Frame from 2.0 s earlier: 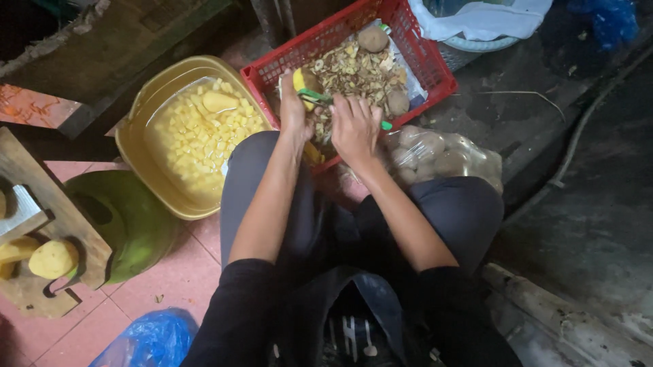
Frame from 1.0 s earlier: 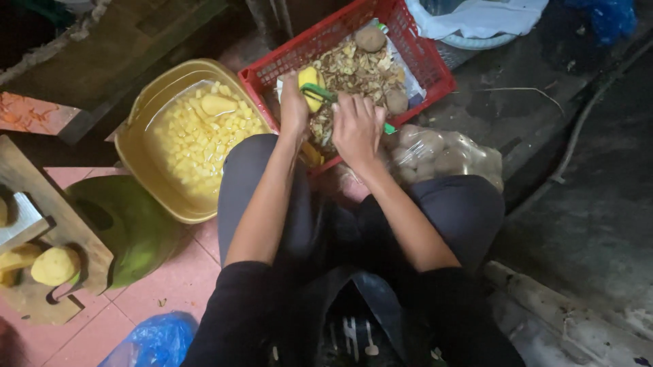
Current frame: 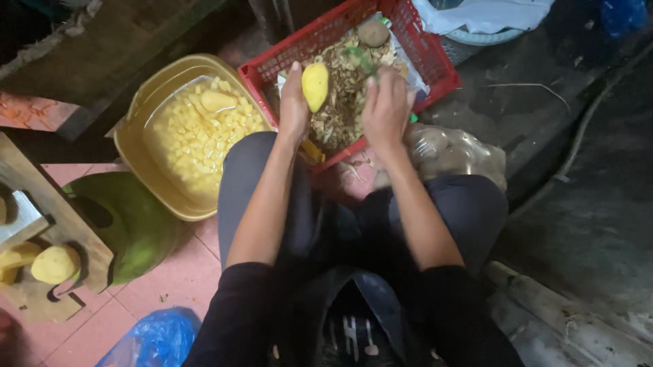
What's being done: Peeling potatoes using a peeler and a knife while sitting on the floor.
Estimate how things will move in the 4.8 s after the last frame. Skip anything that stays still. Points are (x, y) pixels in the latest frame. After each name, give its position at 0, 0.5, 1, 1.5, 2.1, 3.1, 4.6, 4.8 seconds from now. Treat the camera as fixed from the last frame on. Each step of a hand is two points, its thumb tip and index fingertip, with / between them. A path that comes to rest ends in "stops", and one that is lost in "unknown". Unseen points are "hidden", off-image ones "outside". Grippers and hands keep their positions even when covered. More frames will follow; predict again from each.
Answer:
yellow peeled potato: (315, 86) (318, 89) (315, 82) (293, 87) (318, 98) (324, 90) (302, 87) (310, 91)
green vegetable peeler: (377, 80) (392, 71) (378, 80) (328, 109) (341, 97) (367, 82) (348, 93) (336, 105)
left hand: (295, 67)/(316, 71) (294, 67)/(322, 73) (296, 65)/(324, 74) (269, 74)/(298, 78) (301, 80)/(318, 86) (303, 74)/(322, 68) (278, 73)/(306, 74) (288, 75)/(313, 77)
right hand: (372, 82)/(376, 77) (386, 76)/(392, 67) (359, 85)/(381, 69) (324, 113)/(326, 100) (338, 98)/(341, 88) (362, 84)/(368, 74) (348, 94)/(354, 84) (332, 106)/(337, 95)

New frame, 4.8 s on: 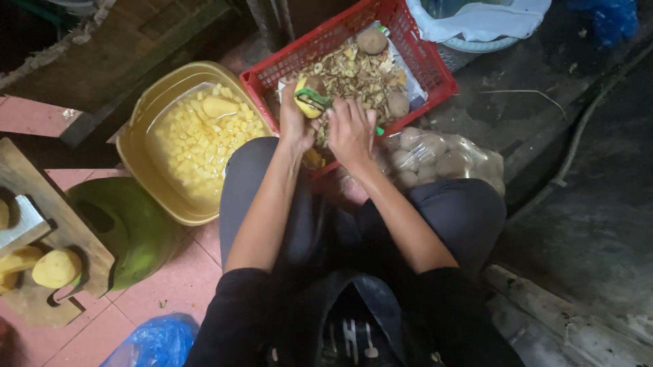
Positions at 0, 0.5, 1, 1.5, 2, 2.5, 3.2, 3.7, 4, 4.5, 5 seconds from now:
yellow peeled potato: (310, 96) (305, 90) (312, 95) (315, 96) (322, 100) (317, 99) (312, 93) (309, 89) (332, 102) (298, 86) (284, 62)
green vegetable peeler: (337, 109) (346, 104) (370, 88) (380, 81) (372, 89) (352, 95) (334, 108) (345, 108) (386, 94) (387, 95) (349, 127)
left hand: (289, 80)/(314, 81) (281, 75)/(310, 77) (294, 76)/(322, 85) (298, 74)/(325, 82) (303, 80)/(326, 85) (298, 80)/(323, 87) (291, 79)/(303, 79) (287, 81)/(294, 82) (309, 81)/(321, 80) (277, 76)/(310, 73) (271, 51)/(289, 53)
right hand: (333, 110)/(337, 99) (342, 105)/(347, 96) (367, 88)/(372, 81) (376, 84)/(382, 74) (370, 89)/(373, 81) (348, 98)/(352, 93) (333, 109)/(336, 100) (338, 108)/(342, 101) (372, 89)/(377, 82) (379, 92)/(387, 83) (358, 129)/(365, 113)

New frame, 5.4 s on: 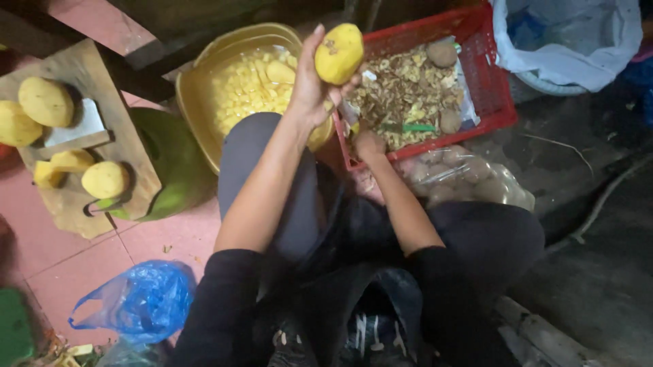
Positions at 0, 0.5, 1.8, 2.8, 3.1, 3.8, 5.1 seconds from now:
yellow peeled potato: (339, 54) (361, 67) (381, 97) (375, 92) (378, 96) (374, 88) (374, 90)
yellow-handled knife: (350, 118) (424, 78) (424, 85) (423, 91) (414, 78) (421, 84) (429, 95)
left hand: (318, 29)/(355, 45) (346, 40)/(374, 59) (370, 80)/(384, 84) (361, 69)/(375, 78) (362, 83)/(369, 85) (361, 76)/(369, 71) (357, 76)/(370, 72)
right hand: (356, 138)/(362, 138) (411, 112)/(421, 98) (387, 120)/(398, 91) (385, 123)/(393, 87) (386, 109)/(395, 87) (383, 117)/(391, 85) (390, 104)/(385, 85)

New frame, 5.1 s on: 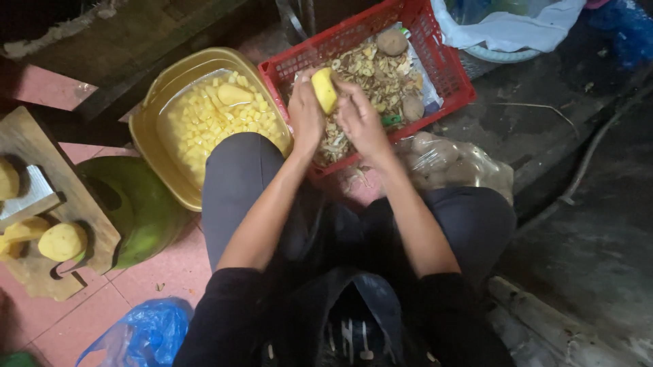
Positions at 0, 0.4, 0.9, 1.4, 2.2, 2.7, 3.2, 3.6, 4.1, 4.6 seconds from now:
yellow-handled knife: (338, 92) (310, 89) (361, 70) (371, 64) (313, 87) (336, 64) (318, 80) (323, 70) (348, 74) (349, 70)
left hand: (303, 80)/(318, 72) (301, 76)/(314, 74) (304, 73)/(323, 65) (308, 70)/(331, 71) (295, 71)/(316, 66) (303, 72)/(316, 66) (301, 75)/(317, 69) (305, 78)/(314, 68) (306, 74)/(320, 68) (318, 81)/(326, 73)
right hand: (341, 101)/(333, 83) (332, 112)/(330, 81) (375, 83)/(352, 75) (339, 101)/(378, 62) (329, 113)/(336, 77) (345, 96)/(338, 89) (334, 105)/(344, 68) (336, 99)/(344, 74) (355, 98)/(349, 78) (355, 92)/(352, 83)

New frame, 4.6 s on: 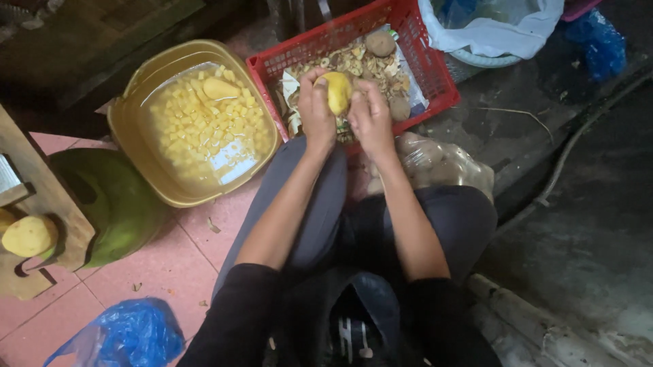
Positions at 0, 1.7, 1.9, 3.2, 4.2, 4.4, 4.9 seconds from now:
yellow peeled potato: (335, 93) outside outside hidden hidden outside outside
green vegetable peeler: (378, 119) (378, 119) (378, 119) hidden (391, 98) (414, 79) (356, 98)
yellow-handled knife: (347, 73) (355, 95) (369, 93) (325, 87) stops
brown unpeeled potato: (399, 109) hidden hidden (411, 123) (393, 49) (359, 33) (334, 79)
left hand: (319, 82)/(326, 75) outside (2, 164)/outside (401, 117)/(402, 112) (372, 60)/(378, 39) (334, 33)/(352, 22) (314, 57)/(333, 63)
right hand: (355, 94)/(351, 86) (384, 99)/(386, 88) (400, 93)/(400, 83) (374, 150)/(373, 141) (390, 104)/(396, 97) (409, 90)/(414, 80) (358, 105)/(367, 91)

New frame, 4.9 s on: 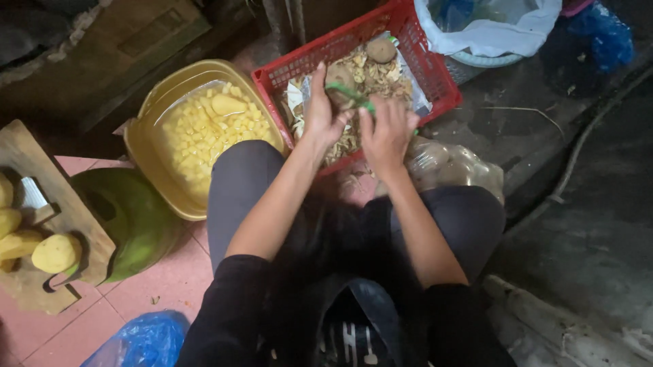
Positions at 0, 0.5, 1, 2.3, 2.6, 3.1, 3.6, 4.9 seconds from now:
green vegetable peeler: (362, 103) (385, 97) (374, 100) (373, 98) (368, 102) (386, 110) (401, 108) (486, 140)
brown unpeeled potato: (340, 86) (335, 90) (328, 97) (336, 102) (336, 103) (367, 100) (384, 91) (485, 113)
left hand: (320, 65)/(339, 70) (317, 74)/(334, 79) (311, 82)/(328, 86) (322, 86)/(341, 91) (320, 81)/(333, 84) (357, 93)/(352, 86) (311, 70)/(297, 41) outside
right hand: (365, 109)/(373, 95) (381, 104)/(388, 96) (371, 106)/(378, 98) (368, 103)/(373, 99) (368, 106)/(376, 100) (370, 102)/(373, 108) (402, 88)/(386, 97) (514, 120)/(483, 122)

